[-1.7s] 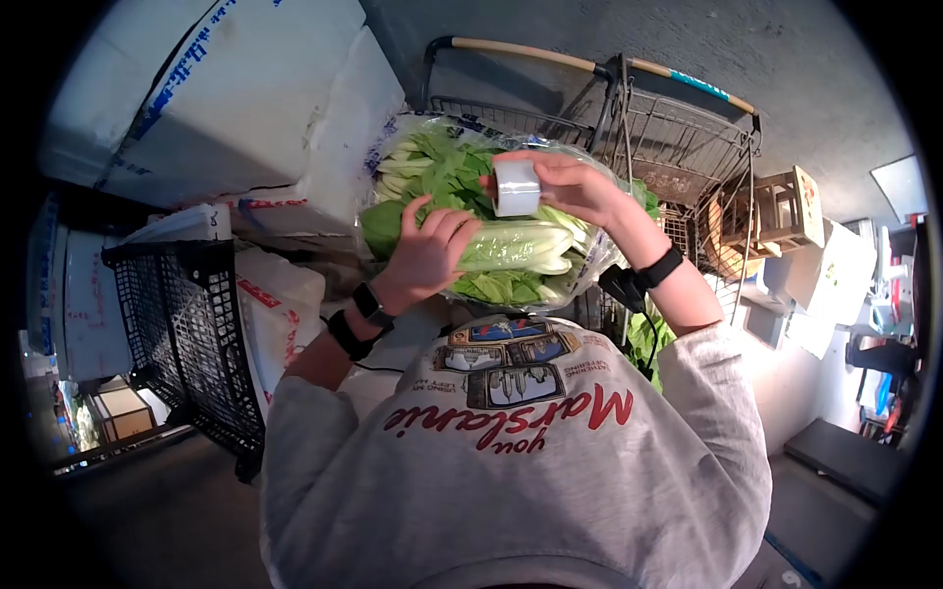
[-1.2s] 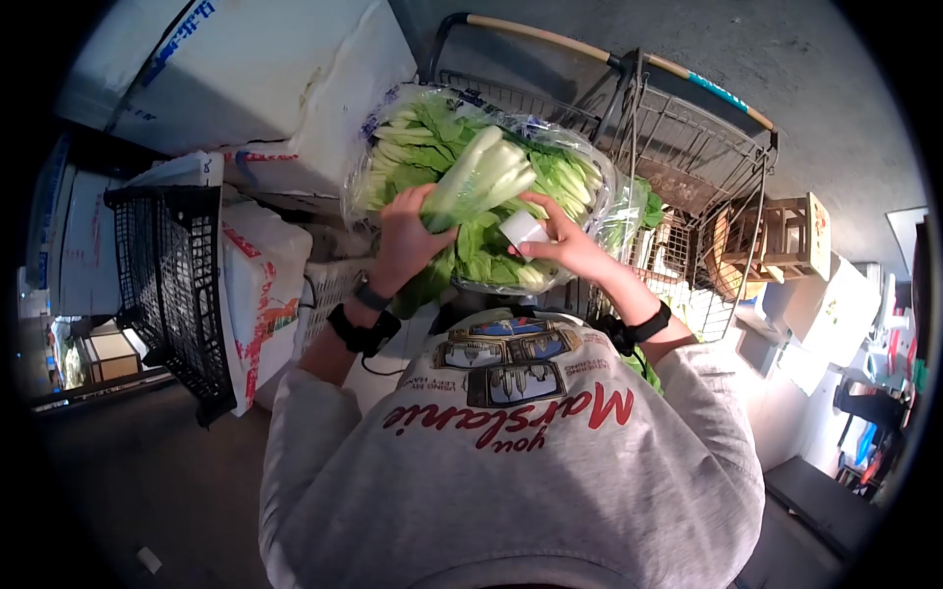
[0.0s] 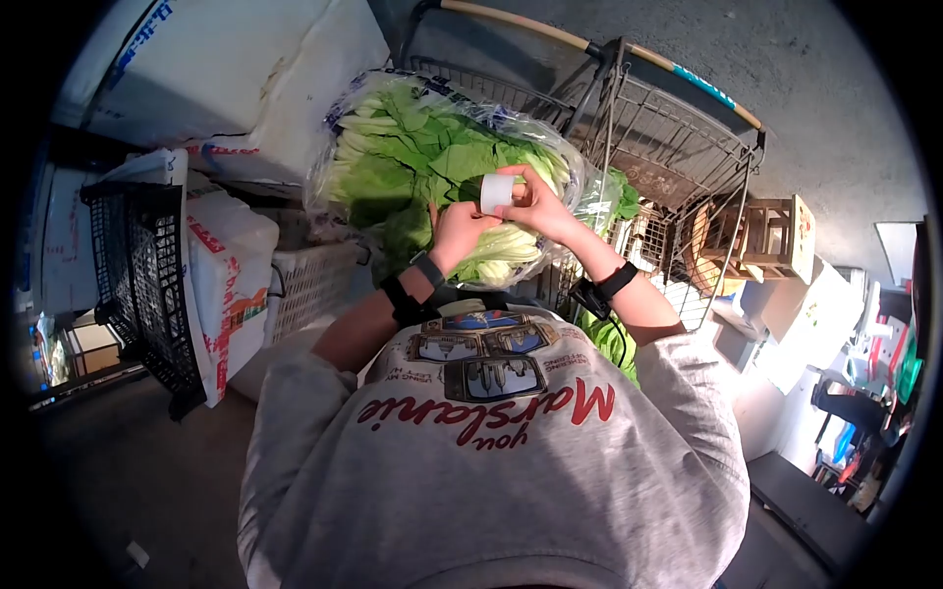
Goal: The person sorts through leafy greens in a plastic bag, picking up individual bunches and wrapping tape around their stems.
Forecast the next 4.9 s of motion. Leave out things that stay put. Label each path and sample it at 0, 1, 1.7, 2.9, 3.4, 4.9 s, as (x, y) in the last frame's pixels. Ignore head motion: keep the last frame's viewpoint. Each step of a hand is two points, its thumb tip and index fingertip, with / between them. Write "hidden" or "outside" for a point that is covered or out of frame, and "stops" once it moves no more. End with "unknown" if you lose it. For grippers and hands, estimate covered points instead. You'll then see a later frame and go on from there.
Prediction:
white tape roll: (498, 194) (501, 174) (359, 163) stops
bunch of bok choy: (435, 239) (464, 245) (452, 222) (671, 244) (626, 225) (626, 225)
left hand: (499, 214)/(493, 214) (483, 219)/(474, 216) (463, 241)/(455, 185) (651, 295)/(651, 265) (614, 292)/(606, 264) (441, 245)/(446, 229)
right hand: (497, 207)/(496, 171) (523, 186)/(493, 178) (552, 291)/(569, 265) (668, 243)/(677, 249) (632, 240)/(635, 232) (490, 262)/(508, 248)

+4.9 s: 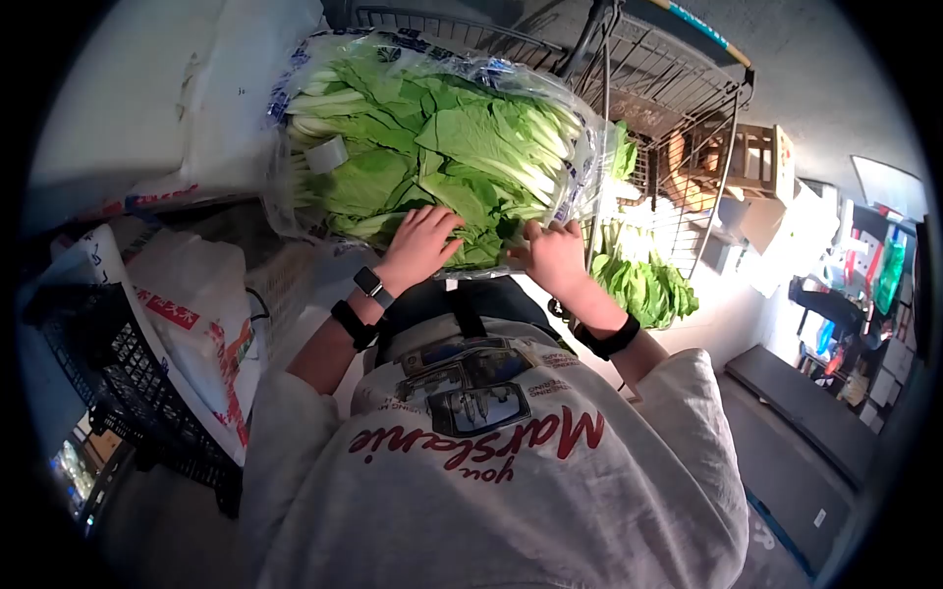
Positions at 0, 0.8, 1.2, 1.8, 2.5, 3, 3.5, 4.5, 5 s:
bunch of bok choy: hidden (431, 238) (418, 240) (361, 237) (425, 226) (407, 245) (387, 238) (371, 268) (384, 306)
left hand: (458, 239)/(459, 219) (371, 231)/(378, 211) (318, 222)/(295, 197) (279, 202)/(231, 170) (369, 210)/(334, 123) (408, 213)/(396, 161) (365, 206)/(358, 185) (349, 241)/(351, 197) (386, 307)/(393, 236)
right hand: (516, 248)/(534, 229) (523, 260)/(521, 232) (527, 239)/(528, 207) (393, 127)/(383, 91) (404, 188)/(427, 101) (439, 138)/(442, 112) (508, 186)/(522, 165) (500, 251)/(517, 215) (411, 245)/(424, 221)

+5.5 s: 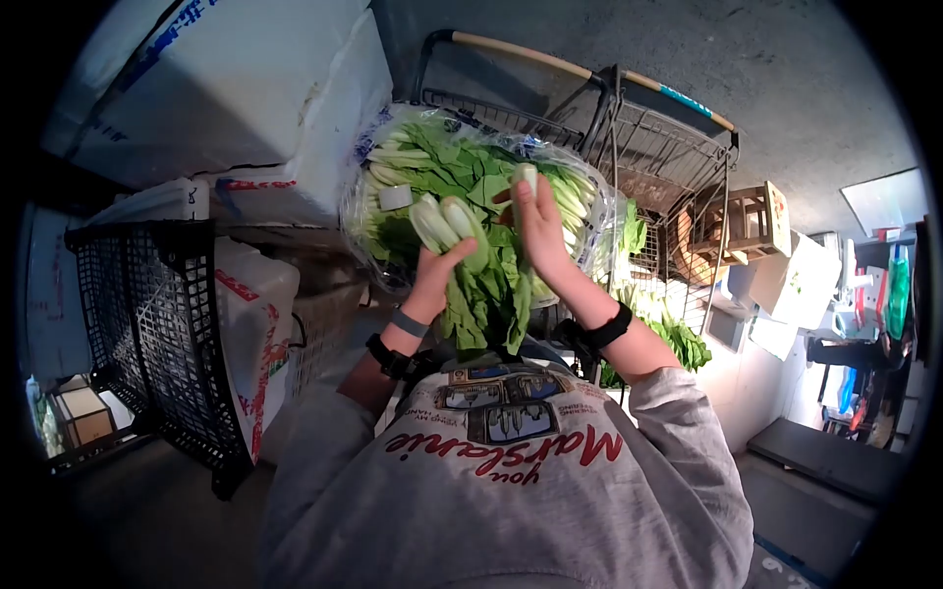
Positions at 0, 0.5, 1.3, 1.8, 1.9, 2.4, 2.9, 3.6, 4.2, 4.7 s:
bunch of bok choy: (466, 265) (475, 259) (431, 261) (432, 277) (430, 281) (461, 277) (470, 272) (446, 265) (429, 276) (428, 252)
left hand: (471, 237)/(461, 216) (490, 247)/(472, 209) (423, 233)/(420, 212) (427, 254)/(425, 235) (424, 257)/(421, 236) (461, 276)/(466, 234) (484, 247)/(469, 224) (447, 247)/(437, 220) (426, 264)/(418, 239) (431, 240)/(425, 207)
right hand: (521, 177)/(511, 180) (491, 198)/(484, 173) (559, 257)/(566, 244) (561, 269)/(558, 260) (562, 260)/(562, 256) (489, 224)/(493, 219) (486, 232)/(473, 211) (553, 274)/(562, 255) (561, 239)/(566, 227) (532, 112)/(547, 110)

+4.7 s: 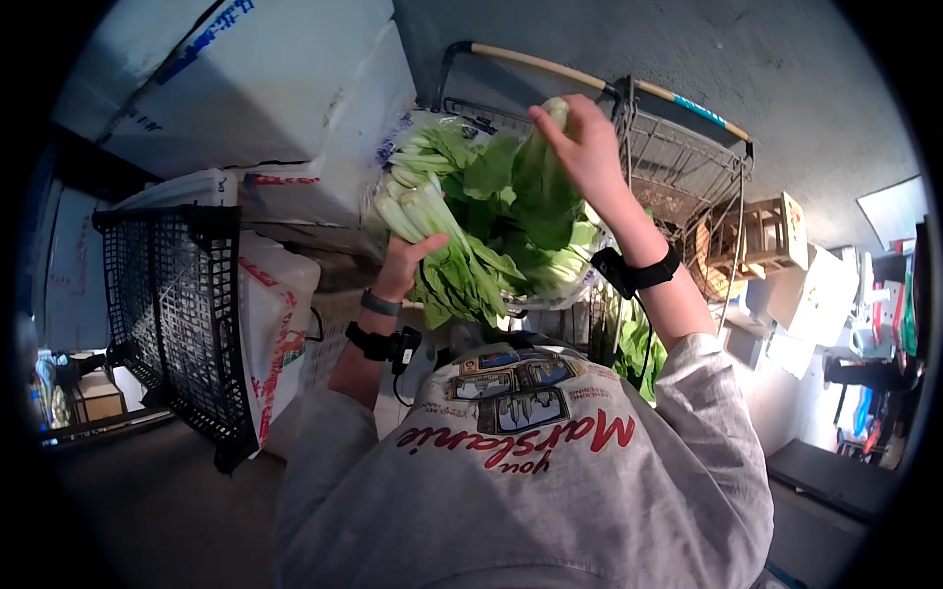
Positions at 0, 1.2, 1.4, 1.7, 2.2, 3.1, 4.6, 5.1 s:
white tape roll: (414, 199) (414, 199) (414, 199) (414, 199) (414, 199) (424, 207) (472, 213) (490, 212)
bunch of bok choy: (439, 246) (475, 222) (476, 221) (476, 218) (431, 239) (378, 266) (439, 253) (454, 245)
left hand: (441, 234)/(438, 204) (491, 242)/(483, 200) (491, 239)/(480, 195) (490, 237)/(459, 180) (448, 243)/(428, 215) (358, 266)/(376, 228) (414, 235)/(445, 225) (436, 225)/(465, 221)
right hand: (532, 113)/(548, 111) (454, 221)/(468, 150) (449, 226)/(480, 148) (453, 207)/(470, 142) (397, 218)/(413, 168) (419, 193)/(410, 174) (487, 198)/(487, 191) (506, 198)/(500, 190)

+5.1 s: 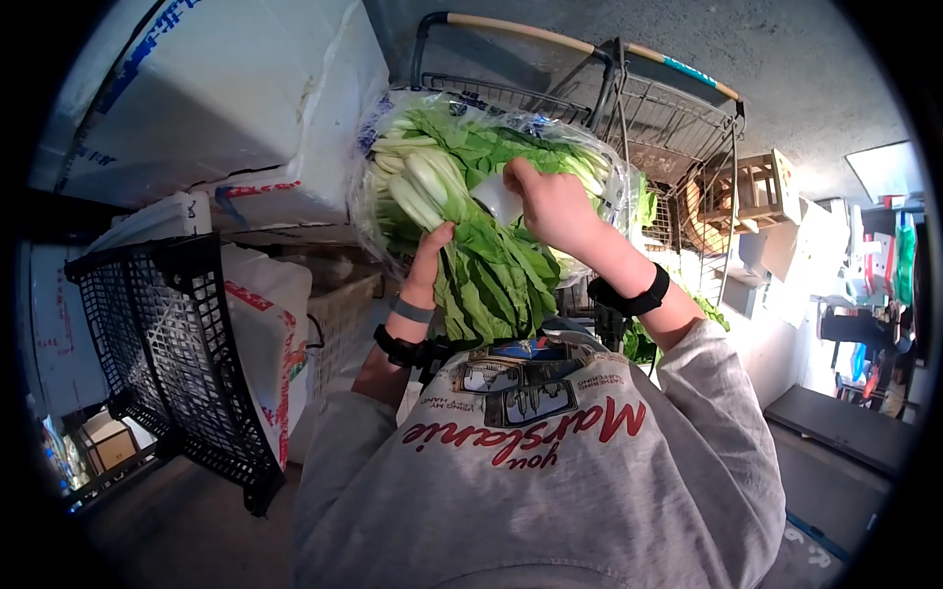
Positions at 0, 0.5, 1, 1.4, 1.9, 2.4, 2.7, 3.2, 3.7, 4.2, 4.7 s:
white tape roll: (498, 199) (505, 200) (517, 211) (520, 215) (549, 216) (512, 221) (508, 234) (526, 238) (539, 235) (566, 219) (535, 190)
bunch of bok choy: (466, 240) (473, 240) (481, 246) (488, 246) (487, 246) (491, 248) (488, 251) (494, 250) (491, 249) (487, 249) (471, 255)
left hand: (444, 221)/(473, 211) (453, 220)/(481, 208) (464, 226)/(486, 216) (466, 227)/(489, 216) (474, 227)/(491, 212) (484, 238)/(484, 215) (486, 230)/(480, 208) (491, 230)/(486, 208) (476, 235)/(487, 210) (470, 235)/(479, 209) (463, 254)/(454, 219)
right hand: (521, 186)/(515, 178) (529, 203)/(525, 190) (531, 194)/(531, 182) (527, 193)/(525, 172) (537, 190)/(530, 189) (499, 230)/(506, 201) (499, 234)/(501, 209) (516, 234)/(516, 208) (531, 243)/(526, 218) (561, 214)/(550, 196) (528, 181)/(527, 164)

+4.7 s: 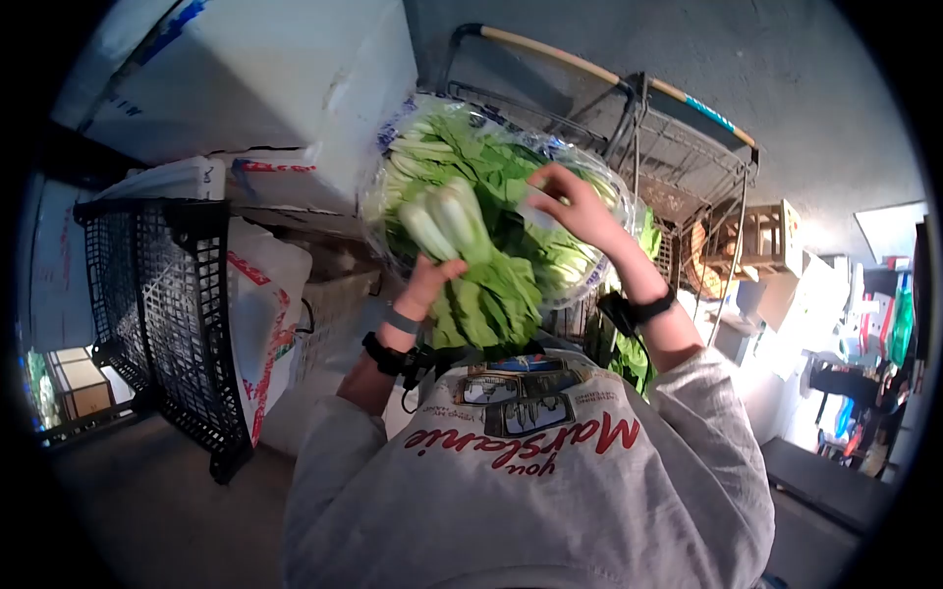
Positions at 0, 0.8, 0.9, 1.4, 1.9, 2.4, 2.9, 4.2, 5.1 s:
white tape roll: (539, 208) (503, 203) (503, 203) (503, 203) (503, 203) (503, 203) (503, 203) (488, 236) (498, 217)
bunch of bok choy: (469, 262) (443, 272) (449, 271) (450, 274) (450, 250) (476, 244) (452, 259) (452, 253) (443, 246)
left hand: (460, 260)/(457, 225) (428, 254)/(431, 246) (436, 250)/(438, 243) (439, 254)/(448, 241) (444, 235)/(453, 214) (488, 251)/(470, 204) (455, 259)/(444, 234) (452, 233)/(447, 214) (442, 231)/(430, 210)
right hand: (532, 198)/(534, 182) (574, 283)/(582, 256) (570, 281)/(576, 255) (580, 268)/(582, 251) (617, 169)/(611, 148) (500, 168)/(481, 161) (464, 186)/(455, 176) (484, 244)/(476, 213) (510, 235)/(478, 196)

